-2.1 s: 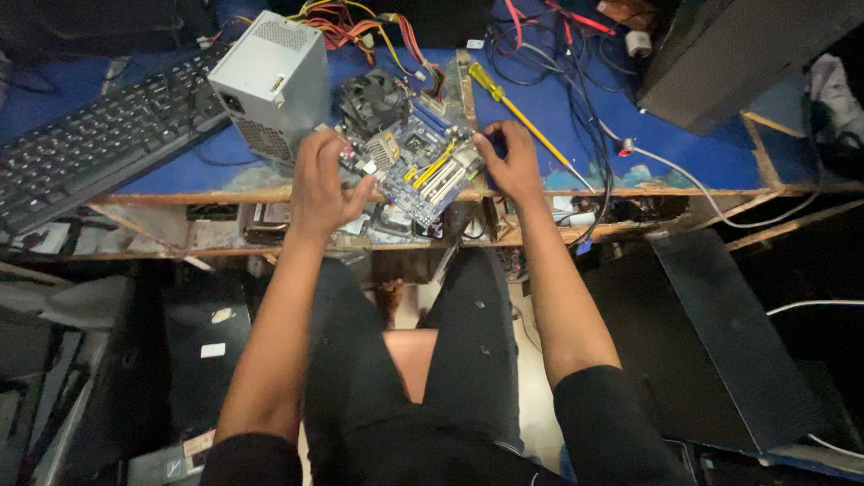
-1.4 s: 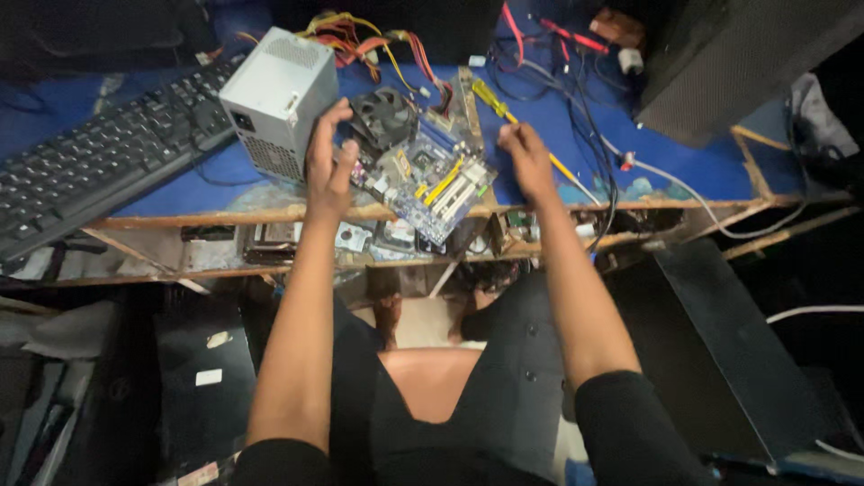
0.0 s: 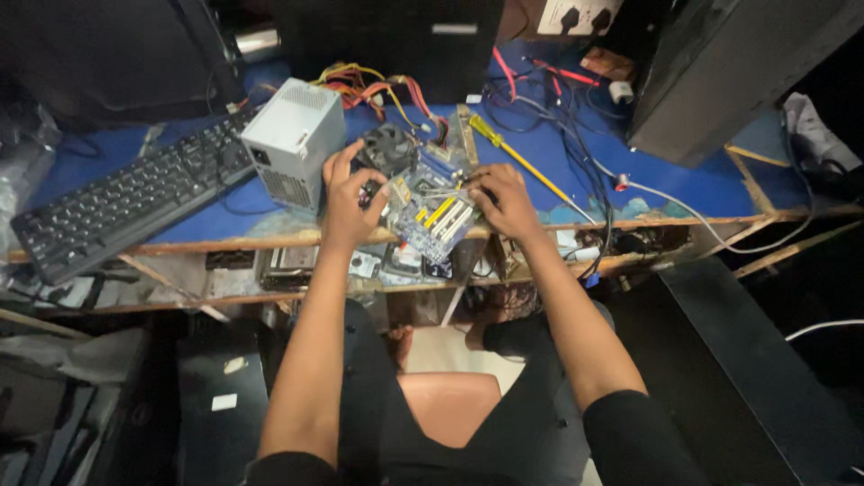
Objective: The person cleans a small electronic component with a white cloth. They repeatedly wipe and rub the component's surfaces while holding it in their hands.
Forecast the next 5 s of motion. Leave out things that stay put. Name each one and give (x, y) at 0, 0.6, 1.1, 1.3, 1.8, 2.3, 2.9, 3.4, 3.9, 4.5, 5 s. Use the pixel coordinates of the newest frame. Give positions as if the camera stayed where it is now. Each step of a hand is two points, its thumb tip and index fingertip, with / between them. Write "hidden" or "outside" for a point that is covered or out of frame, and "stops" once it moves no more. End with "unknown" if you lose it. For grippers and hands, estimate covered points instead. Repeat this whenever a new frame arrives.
small square finned heatsink with yellow pad: (398, 193) (398, 193) (399, 186) (415, 182) (522, 161) (514, 162) (527, 145) (514, 146) (438, 145) (442, 162) (432, 171)
thin metal tweezers: (466, 180) (489, 173) stops
left hand: (388, 191)/(382, 181) (373, 192)/(365, 168) (372, 187)/(362, 156) (369, 188)/(360, 157) (355, 175)/(352, 153) (299, 153)/(322, 160) (339, 169)/(341, 167) (343, 169)/(342, 159) (358, 178)/(350, 158) (377, 180)/(343, 142) (390, 180)/(352, 140)
right hand: (474, 194)/(475, 188) (501, 175)/(506, 168) (397, 199)/(406, 164) (419, 191)/(414, 164) (520, 172)/(542, 142) (513, 179)/(523, 154) (537, 158)/(540, 148) (528, 160)/(531, 152) (455, 168)/(458, 139) (437, 191)/(461, 170) (426, 189)/(439, 169)

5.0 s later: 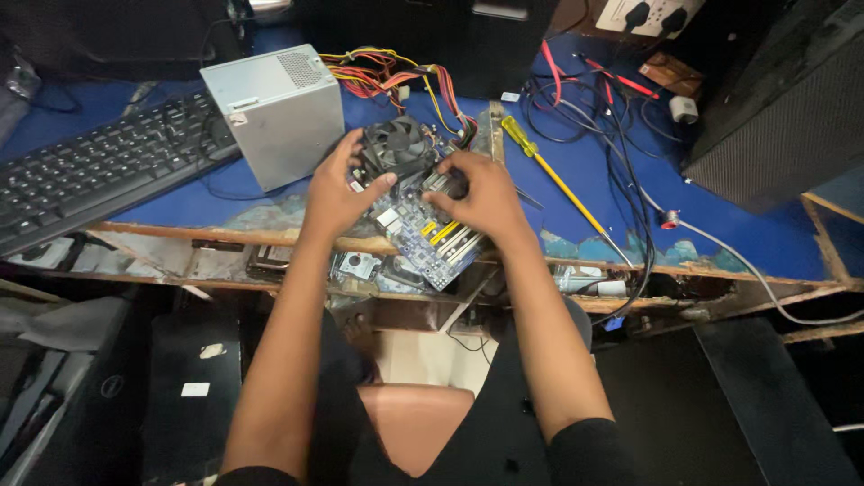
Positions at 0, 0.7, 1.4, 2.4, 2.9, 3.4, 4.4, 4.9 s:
small square finned heatsink with yellow pad: (437, 182) (461, 176) (403, 185) (395, 207) (381, 200) (403, 196) (411, 203) (412, 208)
thin metal tweezers: (524, 194) (524, 194) (524, 194) (530, 147) (416, 197) (441, 196) (454, 205) (454, 191)
left hand: (393, 180)/(356, 128) (387, 177)/(356, 126) (416, 207)/(404, 166) (398, 225)/(386, 191) (392, 201)/(378, 177) (422, 213)/(402, 175) (424, 219)/(412, 186) (424, 225)/(415, 192)
right hand: (432, 197)/(450, 176) (481, 163)/(462, 150) (519, 149)/(520, 145) (526, 161)/(536, 161) (413, 203)/(405, 184) (446, 201)/(446, 198) (452, 202)/(451, 200) (455, 194)/(456, 194)

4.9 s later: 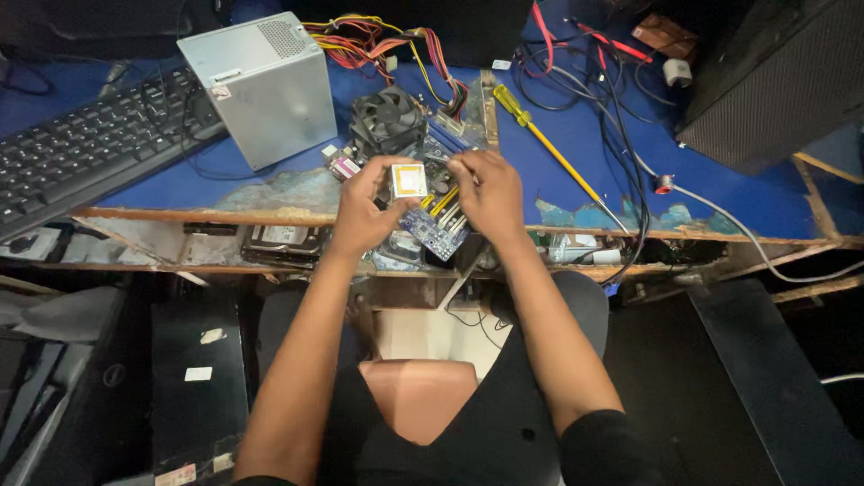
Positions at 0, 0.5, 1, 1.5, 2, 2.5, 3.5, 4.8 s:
thin metal tweezers: (451, 162) (443, 174) (440, 177) (438, 178) (438, 178) (440, 187) (437, 176) (441, 137)
right hand: (452, 165)/(452, 165) (451, 179)/(448, 171) (453, 179)/(444, 171) (452, 185)/(441, 179) (451, 186)/(439, 180) (445, 186)/(436, 178) (446, 178)/(445, 171) (449, 142)/(445, 131)

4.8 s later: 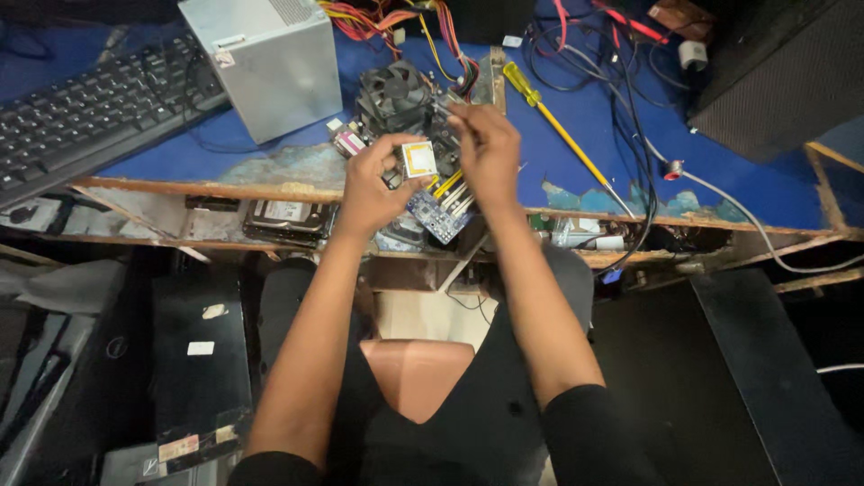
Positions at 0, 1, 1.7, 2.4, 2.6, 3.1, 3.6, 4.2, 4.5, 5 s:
thin metal tweezers: (448, 113) (438, 151) (442, 148) (440, 149) stops
left hand: (430, 176)/(419, 140) (417, 178)/(402, 116) (416, 171)/(401, 108) (415, 170)/(409, 129) (415, 171)/(407, 127) (418, 174)/(414, 132) stops
right hand: (456, 119)/(453, 107) (429, 154)/(428, 147) (418, 175)/(449, 149) (420, 175)/(448, 166) (416, 181)/(449, 160) (417, 178)/(445, 161) (419, 175)/(447, 159) (419, 175)/(444, 158) (417, 174)/(445, 153) (416, 174)/(438, 161)

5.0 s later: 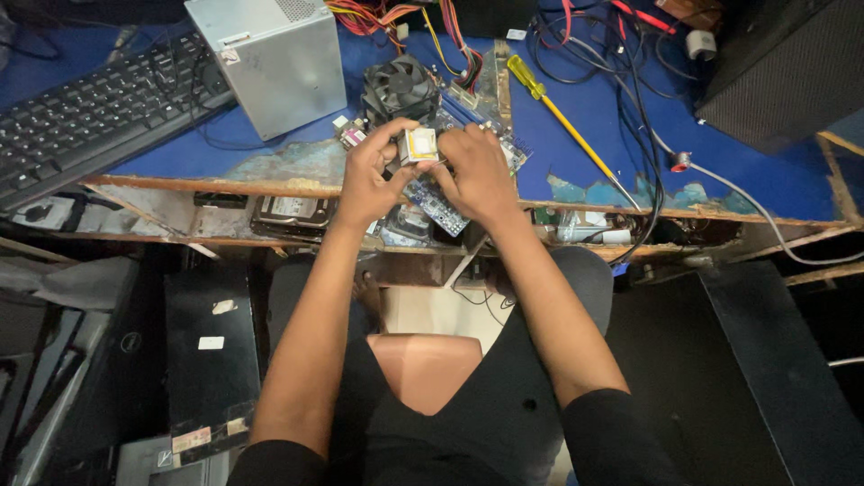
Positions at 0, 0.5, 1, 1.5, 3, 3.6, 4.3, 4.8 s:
small square finned heatsink with yellow pad: (420, 146) (413, 141) (414, 146) (415, 148) (413, 147) (411, 148) (399, 147) (407, 154)
thin metal tweezers: (444, 147) (452, 137) (443, 146) (446, 148) (442, 146) (441, 153) (426, 163) (437, 156)
left hand: (425, 169)/(416, 126) (419, 164)/(407, 117) (422, 171)/(407, 130) (427, 171)/(413, 130) (426, 169)/(413, 131) (424, 172)/(413, 130) (420, 169)/(393, 115) (428, 174)/(412, 135)
right hand: (419, 166)/(441, 153) (432, 155)/(461, 133) (421, 170)/(449, 147) (426, 171)/(457, 144) (433, 161)/(445, 141) (435, 159)/(447, 152) (425, 171)/(428, 160) (439, 162)/(440, 149)

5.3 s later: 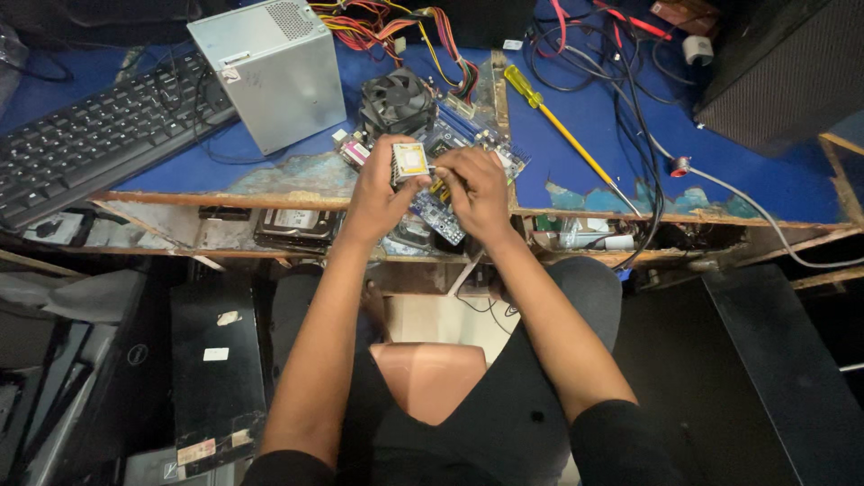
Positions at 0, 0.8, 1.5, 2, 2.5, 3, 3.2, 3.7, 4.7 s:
left hand: (430, 176)/(409, 143) (436, 187)/(417, 154) (437, 191)/(423, 160) (437, 188)/(412, 155) (432, 184)/(409, 150) (436, 188)/(416, 158) (438, 189)/(417, 158) (437, 187)/(413, 153) (434, 185)/(411, 151)
right hand: (441, 170)/(439, 167) (438, 174)/(439, 170) (443, 168)/(440, 165) (445, 167)/(440, 158) (443, 173)/(431, 158) (448, 171)/(434, 160) (448, 169)/(435, 156) (454, 169)/(441, 147) (439, 161)/(436, 153)

